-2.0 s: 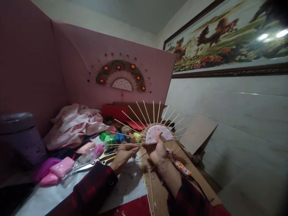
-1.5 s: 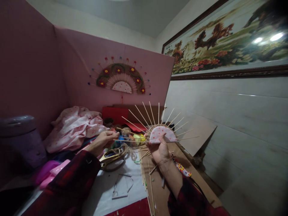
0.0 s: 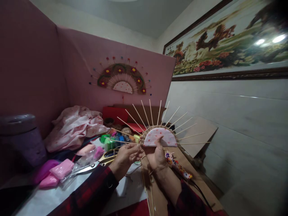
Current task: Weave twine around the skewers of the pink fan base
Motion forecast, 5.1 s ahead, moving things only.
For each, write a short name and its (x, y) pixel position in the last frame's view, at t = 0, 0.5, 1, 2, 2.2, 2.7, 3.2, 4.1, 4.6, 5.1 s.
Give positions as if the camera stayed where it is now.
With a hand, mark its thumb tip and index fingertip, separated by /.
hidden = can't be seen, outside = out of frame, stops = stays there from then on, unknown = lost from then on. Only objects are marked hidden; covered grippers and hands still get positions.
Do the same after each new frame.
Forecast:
pink semicircular fan base with skewers: (160, 136) (159, 137) (159, 137) (159, 138) (159, 138) (155, 140) (156, 140) (112, 117) (90, 114) (102, 117)
jute twine: (140, 150) (140, 153) (140, 152) (139, 148) (138, 147) (136, 148) (136, 148) (122, 135) (125, 129) (124, 122)
left hand: (142, 146)/(140, 147) (143, 148)/(141, 149) (143, 149)/(141, 150) (141, 144)/(141, 147) (139, 144)/(139, 147) (139, 146)/(137, 146) (135, 148)/(134, 147) (121, 135)/(120, 137) (109, 129)/(111, 127) (121, 133)/(120, 132)
right hand: (160, 135)/(148, 135) (157, 135)/(152, 133) (158, 135)/(154, 134) (152, 136)/(151, 137) (152, 137)/(152, 136) (154, 137)/(143, 141) (148, 138)/(140, 138) (121, 142)/(119, 138) (129, 126)/(131, 132) (126, 118)/(128, 121)

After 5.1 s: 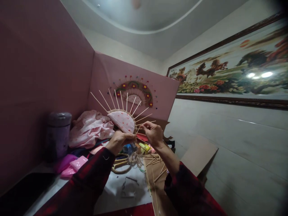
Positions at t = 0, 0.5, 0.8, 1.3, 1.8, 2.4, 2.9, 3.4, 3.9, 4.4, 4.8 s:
pink semicircular fan base with skewers: (123, 121) (110, 116) (111, 116) (119, 123) (130, 129) (121, 124) (118, 122) (124, 128) (128, 130) (134, 137) (130, 133)
jute twine: (139, 127) (140, 131) (143, 135) (151, 135) (154, 130) (152, 128) (151, 131) (154, 132) stops
left hand: (136, 136)/(135, 135) (126, 129)/(125, 129) (125, 130)/(125, 128) (128, 130)/(129, 132) (138, 140)/(140, 139) (130, 133)/(131, 132) (124, 129)/(127, 128) (129, 136)/(130, 135) (133, 136)/(134, 136) (138, 147)/(140, 145) (134, 141)/(135, 139)
right hand: (141, 125)/(142, 127) (145, 130)/(147, 135) (150, 136)/(151, 141) (159, 134)/(159, 136) (159, 126)/(159, 127) (159, 126)/(159, 127) (158, 129)/(158, 130) (161, 129)/(160, 130) (159, 128)/(159, 130) stops

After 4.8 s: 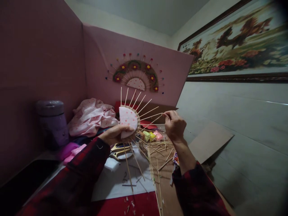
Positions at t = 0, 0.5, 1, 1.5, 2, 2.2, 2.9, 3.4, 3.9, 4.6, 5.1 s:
pink semicircular fan base with skewers: (129, 122) (126, 122) (126, 121) (118, 116) (118, 115) (119, 116) (135, 129) (136, 129) (135, 127) (136, 129) (135, 130)
left hand: (133, 130)/(136, 127) (130, 127)/(132, 128) (130, 127)/(131, 125) (124, 121)/(125, 119) (123, 121)/(125, 119) (124, 122)/(126, 120) (133, 139)/(137, 137) (134, 141)/(140, 137) (137, 131)/(140, 130) (138, 134)/(140, 135) (138, 133)/(140, 140)

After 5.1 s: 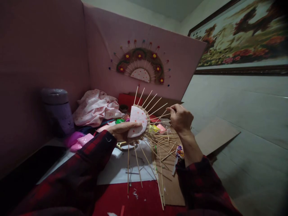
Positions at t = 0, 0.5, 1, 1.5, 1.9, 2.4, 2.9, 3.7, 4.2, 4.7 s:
pink semicircular fan base with skewers: (138, 122) (138, 122) (137, 121) (136, 120) (133, 118) (131, 117) (132, 117) (131, 116) (130, 116) (125, 112)
left hand: (141, 124)/(143, 131) (142, 125)/(143, 128) (140, 126)/(143, 125) (138, 128)/(143, 122) (134, 124)/(140, 118) (133, 121)/(138, 117) (134, 121)/(139, 118) (133, 121)/(137, 117) (132, 119)/(137, 115) (128, 116)/(132, 110)

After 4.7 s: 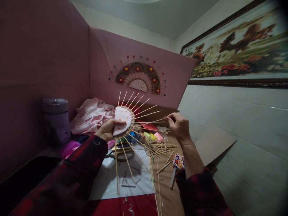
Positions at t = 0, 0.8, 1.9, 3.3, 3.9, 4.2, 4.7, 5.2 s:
pink semicircular fan base with skewers: (123, 121) (125, 123) (137, 129) (122, 120) (118, 116) (120, 117) (126, 118) (123, 117)
jute twine: (158, 121) (160, 121) (160, 117) (168, 120) (173, 121) (171, 123) (171, 127) hidden
left hand: (126, 125)/(130, 119) (127, 127)/(132, 121) (137, 137)/(145, 130) (120, 126)/(128, 120) (119, 121)/(125, 115) (121, 120)/(128, 117) (125, 116)/(133, 118) (123, 113)/(130, 115)
right hand: (166, 117)/(168, 120) (167, 118)/(167, 120) (166, 111)/(168, 115) (178, 112)/(181, 115) (189, 110)/(191, 113) (187, 113)/(188, 116) (187, 116)/(189, 119) unknown

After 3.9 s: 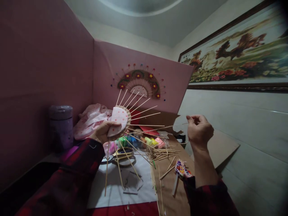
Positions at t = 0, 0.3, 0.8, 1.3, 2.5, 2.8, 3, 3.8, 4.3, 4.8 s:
pink semicircular fan base with skewers: (120, 122) (122, 123) (128, 123) (125, 122) (124, 124) (134, 131) (134, 130) (120, 121) (124, 123) (128, 127)
jute twine: (173, 126) (172, 128) (172, 132) hidden (153, 127) (155, 127) (155, 127) (154, 125) (156, 125) (159, 126)
left hand: (121, 126)/(127, 121) (123, 125)/(129, 122) (127, 121)/(134, 123) (125, 119)/(132, 120) (127, 126)/(129, 125) (136, 133)/(139, 133) (136, 133)/(140, 133) (122, 121)/(125, 119) (125, 123)/(128, 122) (130, 130)/(133, 130)
right hand: (188, 116)/(191, 118) (187, 118)/(189, 121) (188, 121)/(189, 124) unknown

